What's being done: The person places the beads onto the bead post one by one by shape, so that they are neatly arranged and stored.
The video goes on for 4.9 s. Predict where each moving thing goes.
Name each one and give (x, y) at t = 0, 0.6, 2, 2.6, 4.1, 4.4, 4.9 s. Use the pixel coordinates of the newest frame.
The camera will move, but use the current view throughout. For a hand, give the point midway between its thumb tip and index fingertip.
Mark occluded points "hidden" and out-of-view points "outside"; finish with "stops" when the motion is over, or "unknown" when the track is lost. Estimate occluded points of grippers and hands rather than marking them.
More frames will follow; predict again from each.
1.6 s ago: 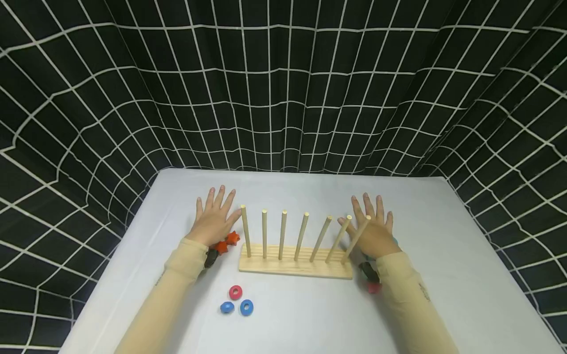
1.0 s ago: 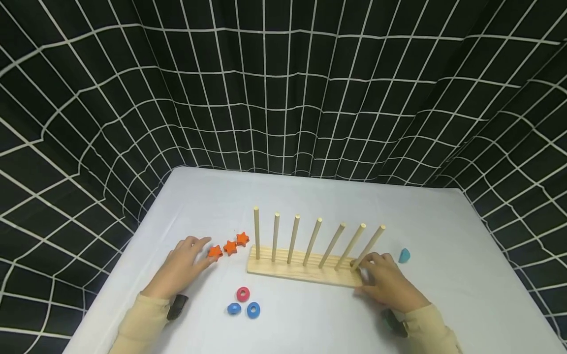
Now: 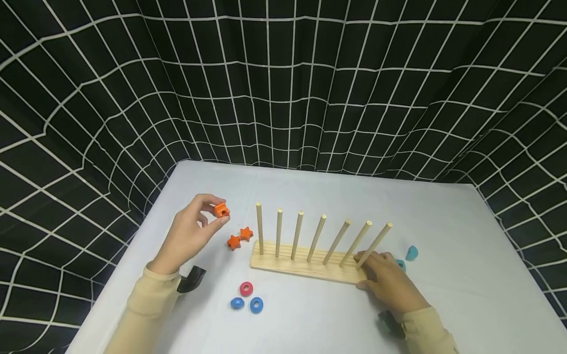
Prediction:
orange star bead: (222, 209) (255, 196) (261, 248) (262, 250) stops
orange star bead: (234, 242) (234, 242) hidden hidden (232, 215) (236, 199) (257, 200)
left hand: (230, 212) (266, 200) (269, 253) (269, 254) (240, 219) (250, 201) (268, 203)

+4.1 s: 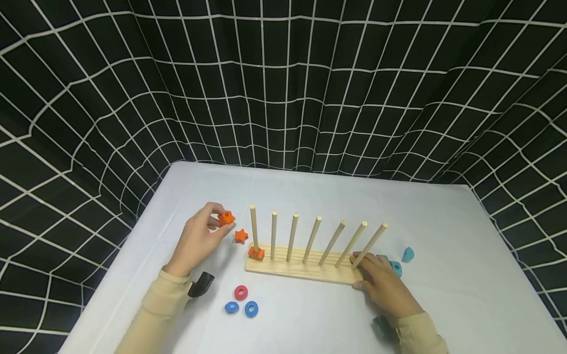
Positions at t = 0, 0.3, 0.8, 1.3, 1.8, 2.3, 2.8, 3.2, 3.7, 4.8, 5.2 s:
orange star bead: (227, 217) (230, 202) (252, 202) (254, 223) (256, 245) (257, 249) stops
orange star bead: (241, 236) (241, 236) (241, 236) (241, 236) (241, 236) (241, 236) (241, 236) (241, 236) (241, 233) (248, 200) (250, 207)
left hand: (235, 221) (244, 204) (263, 206) (264, 228) (265, 250) (263, 254) (257, 247) (250, 235) (250, 235) (261, 202) (265, 211)

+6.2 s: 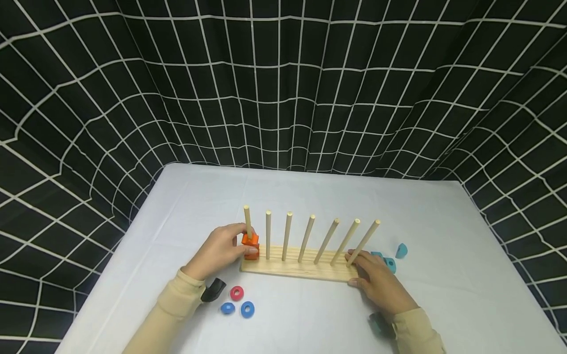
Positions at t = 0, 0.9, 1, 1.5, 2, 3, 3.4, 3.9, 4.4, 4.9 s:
blue round bead: (228, 308) (228, 308) (228, 308) (228, 308) (228, 297) (268, 210) (269, 213) (265, 219) (265, 240) (266, 245)
left hand: (260, 247) (251, 250) (246, 254) (240, 311) (240, 300) (277, 212) (279, 215) (279, 229) (275, 248) (271, 253)

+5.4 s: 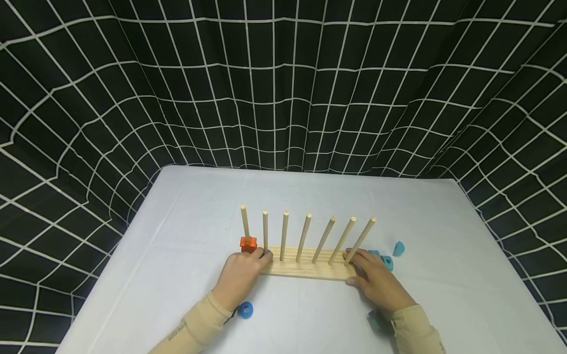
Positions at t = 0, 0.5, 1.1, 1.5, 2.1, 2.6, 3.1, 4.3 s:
blue round bead: (245, 310) (245, 310) (245, 310) (249, 307) (250, 297) (248, 227) (265, 211) (264, 244)
left hand: (267, 259) (268, 261) (259, 305) (254, 305) (258, 299) (256, 230) (274, 214) (274, 249)

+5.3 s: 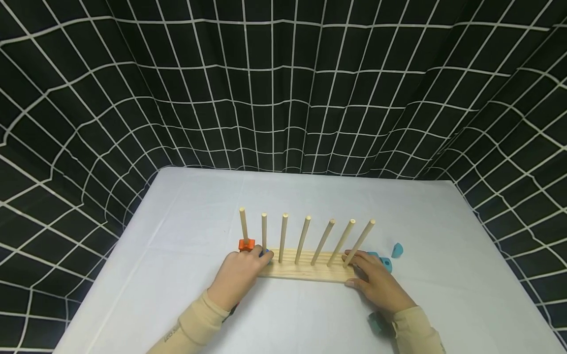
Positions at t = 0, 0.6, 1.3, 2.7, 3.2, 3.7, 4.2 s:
red round bead: hidden hidden hidden (252, 226) (265, 214) (265, 218) (261, 232)
left hand: (264, 259) (266, 261) (260, 273) (262, 230) (277, 215) (278, 218) (277, 238)

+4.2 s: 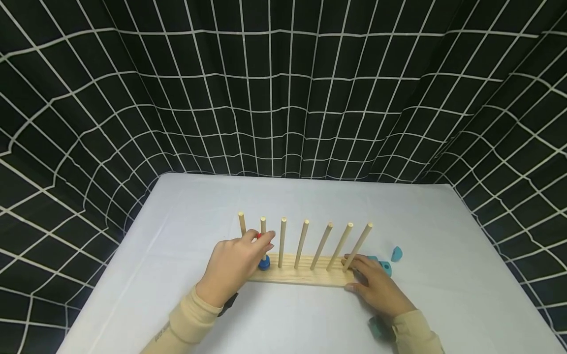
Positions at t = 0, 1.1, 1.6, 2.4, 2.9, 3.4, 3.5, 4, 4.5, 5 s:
red round bead: (260, 236) (262, 253) stops
teal angular bead: (396, 254) (396, 254) (396, 254) (396, 254) (396, 254) (397, 254) (398, 255) (399, 256) (403, 231) (318, 210)
left hand: (276, 241) (273, 262) (240, 253) (254, 268) stops
right hand: (349, 275) (349, 274) (349, 274) (352, 270) (406, 248) (403, 255) (403, 255) (408, 256) (409, 230) (323, 211)

